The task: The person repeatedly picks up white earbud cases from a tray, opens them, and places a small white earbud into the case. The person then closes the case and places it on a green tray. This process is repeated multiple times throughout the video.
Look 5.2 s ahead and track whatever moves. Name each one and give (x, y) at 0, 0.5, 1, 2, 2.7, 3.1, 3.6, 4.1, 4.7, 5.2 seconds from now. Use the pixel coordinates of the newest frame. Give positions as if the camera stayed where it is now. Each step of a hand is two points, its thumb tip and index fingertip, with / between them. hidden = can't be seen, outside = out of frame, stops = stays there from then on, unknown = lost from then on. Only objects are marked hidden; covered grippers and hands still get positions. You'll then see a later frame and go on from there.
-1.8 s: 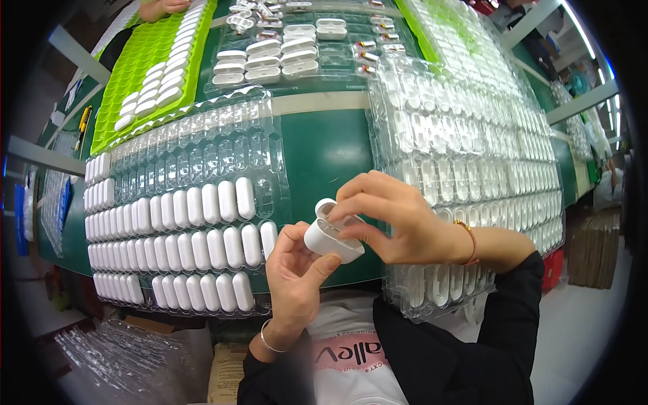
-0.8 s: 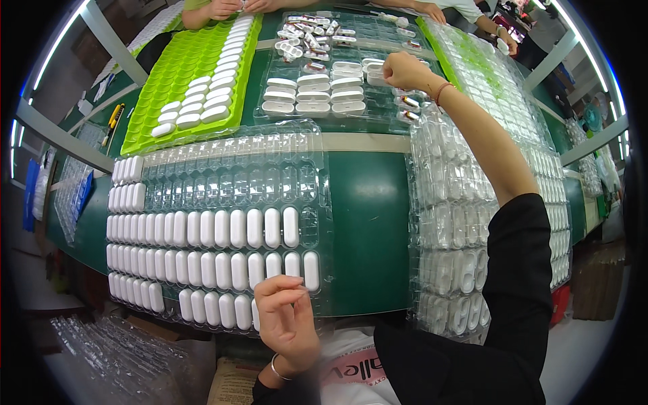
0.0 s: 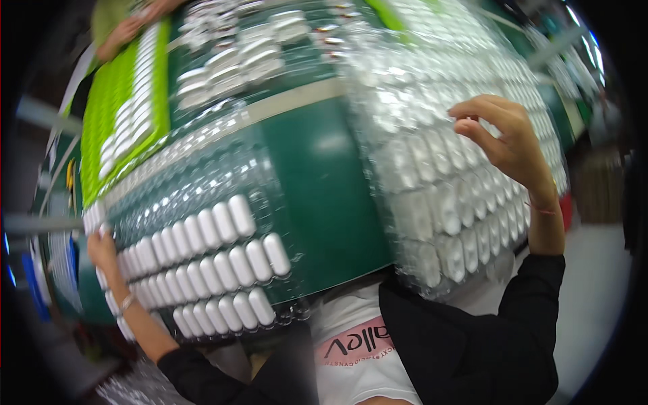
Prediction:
white earbud case body: hidden (260, 286) (316, 276) (315, 248) (325, 241) (333, 243) (329, 252) (311, 249) (296, 76) (305, 50)
white earbud case lid: hidden (463, 208) (450, 202) (346, 217) (346, 231) (350, 233) (346, 231) (313, 220) (299, 52) (302, 38)
left hand: (106, 230)/(101, 234) (281, 285)/(253, 278) (329, 288)/(306, 259) (327, 262)/(291, 238) (330, 254)/(310, 221) (344, 258)/(318, 229) (325, 268)/(314, 230) (311, 265)/(290, 232) (283, 282)/(281, 284) (298, 286)/(287, 286)
right hand: (456, 125)/(458, 116) (443, 231)/(464, 215) (463, 212)/(462, 196) (353, 212)/(333, 208) (346, 232)/(326, 213) (354, 237)/(328, 215) (356, 231)/(326, 208) (349, 237)/(334, 228) (325, 75)/(317, 70) (313, 33)/(315, 36)

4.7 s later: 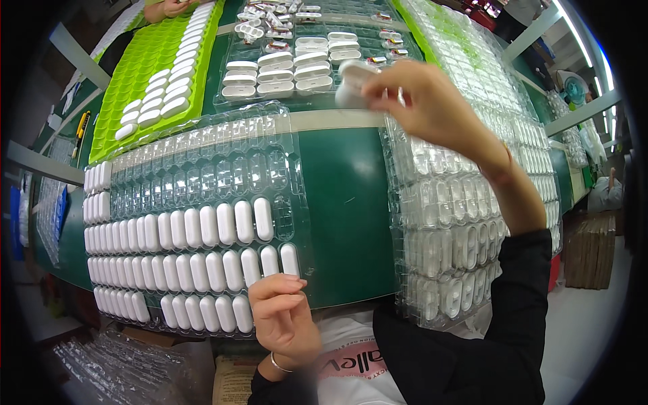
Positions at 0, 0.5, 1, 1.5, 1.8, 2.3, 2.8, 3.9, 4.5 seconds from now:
white earbud case body: (354, 96) (352, 71) stops
white earbud case lid: (358, 73) (349, 58) stops
white earbud case body: hidden hidden (107, 194) (104, 216) (308, 325) (399, 292) (382, 274) (372, 260) (374, 268)
white earbud case lid: hidden hidden hidden (482, 238) (482, 238) (452, 247) (411, 235) (393, 252) (396, 257)
left hand: (298, 295)/(296, 296) (308, 301)/(302, 300) (101, 195)/(98, 194) (103, 227)/(90, 213) (315, 339)/(299, 288) (392, 306)/(388, 269) (377, 292)/(367, 256) (365, 273)/(354, 239) (370, 281)/(355, 244)
right hand: (378, 102)/(371, 95) (362, 56)/(362, 59) (481, 171)/(479, 165) (480, 255)/(487, 248) (460, 258)/(472, 252) (456, 266)/(455, 254) (413, 247)/(399, 210) (392, 271)/(375, 231) (395, 276)/(378, 241)

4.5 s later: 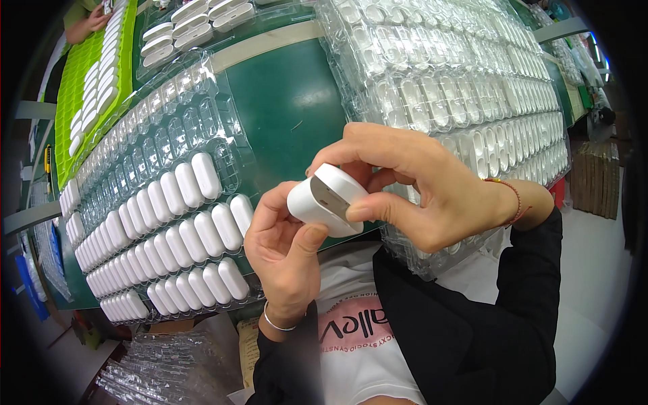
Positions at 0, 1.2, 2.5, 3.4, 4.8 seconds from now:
white earbud case body: (321, 209) (254, 15) (279, 3) stops
white earbud case lid: (342, 188) outside hidden outside outside
white earbud case body: hidden hidden hidden (69, 198) (279, 260)
left hand: (319, 227)/(299, 179) (265, 233)/(241, 201) (220, 272)/(207, 268) (74, 196)/(72, 201) (289, 270)/(255, 232)
right hand: (353, 215)/(319, 170) (282, 7)/(276, 5) outside outside (485, 140)/(481, 121)

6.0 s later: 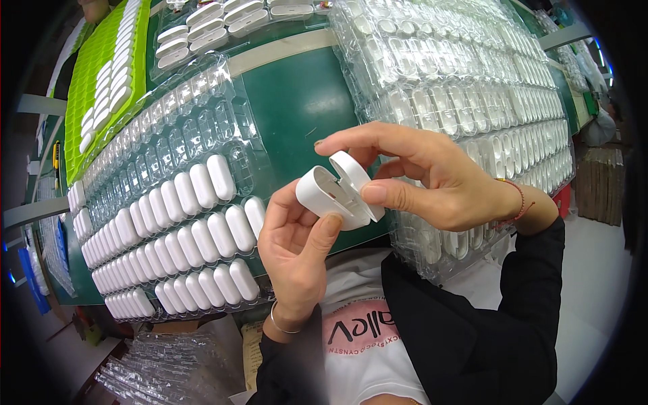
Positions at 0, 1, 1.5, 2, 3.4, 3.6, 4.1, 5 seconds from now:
white earbud case body: (330, 199) (336, 205) (330, 200) (328, 198) (320, 233) (292, 213) (232, 96) (176, 26)
white earbud case lid: (357, 184) (359, 188) (352, 186) (351, 181) (337, 202) (300, 177) (223, 61) (173, 18)
left hand: (333, 217)/(312, 176) (354, 222)/(321, 191) (350, 216)/(316, 191) (330, 215)/(312, 168) (328, 249)/(301, 217) (309, 228)/(273, 203) (268, 244)/(233, 214) (161, 280)/(151, 276)
right hand: (369, 198)/(326, 149) (377, 205)/(341, 165) (368, 205)/(334, 167) (359, 197)/(327, 161) (369, 195)/(339, 163) (348, 237)/(329, 219) (285, 96)/(260, 81) (183, 9)/(184, 8)

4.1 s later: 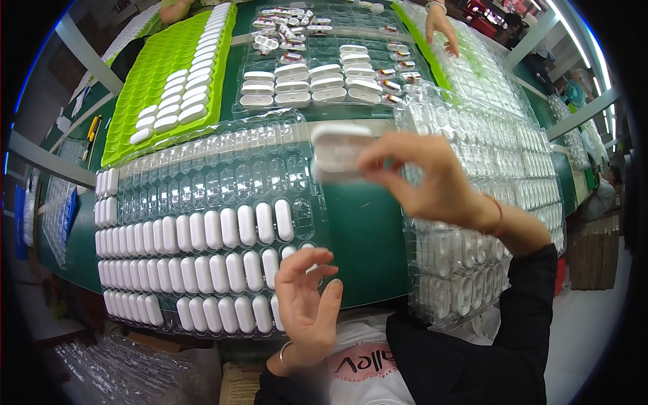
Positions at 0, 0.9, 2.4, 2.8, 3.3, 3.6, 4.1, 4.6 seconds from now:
white earbud case body: (339, 166) (261, 67) stops
white earbud case lid: (341, 138) (260, 58) stops
white earbud case body: hidden hidden (313, 294) (396, 268) (370, 260) (375, 258) stops
white earbud case lid: hidden hidden (497, 217) (426, 234) (418, 242) (415, 243) (416, 237) (417, 237)
left hand: (334, 283)/(312, 255) (203, 294)/(197, 288) (319, 299)/(296, 280) (400, 282)/(383, 260) (371, 274)/(352, 244) (374, 273)/(359, 240) stops
right hand: (374, 178)/(363, 163) (285, 60)/(283, 58) (502, 234)/(499, 230) (426, 255)/(405, 210) (423, 246)/(394, 226) (419, 250)/(392, 224) (418, 247)/(393, 219) (421, 248)/(394, 214)

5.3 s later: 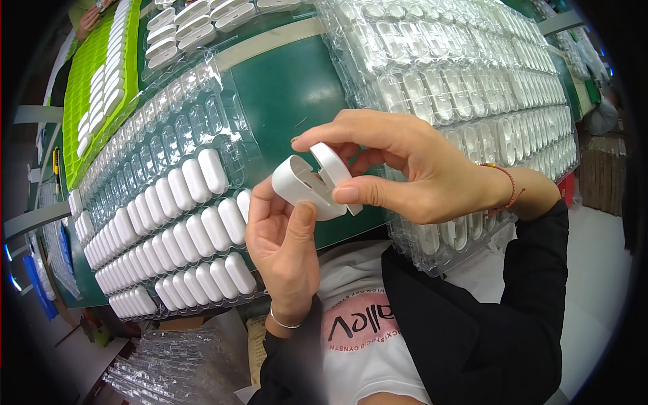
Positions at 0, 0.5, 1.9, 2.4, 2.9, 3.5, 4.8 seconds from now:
white earbud case body: (307, 188) (313, 191) (293, 130) outside outside outside hidden
white earbud case lid: (336, 176) (333, 176) (285, 89) outside outside outside hidden
white earbud case body: hidden hidden hidden hidden hidden (86, 221) (174, 260)
left hand: (306, 205)/(286, 167) (323, 207)/(294, 175) (308, 213)/(284, 180) (321, 250)/(314, 241) (286, 264)/(272, 264) (89, 218)/(86, 221) (175, 270)/(150, 252)
right hand: (340, 197)/(301, 145) (342, 202)/(302, 153) (342, 128)/(333, 117) outside outside (465, 19)/(454, 15) (472, 68)/(468, 59)

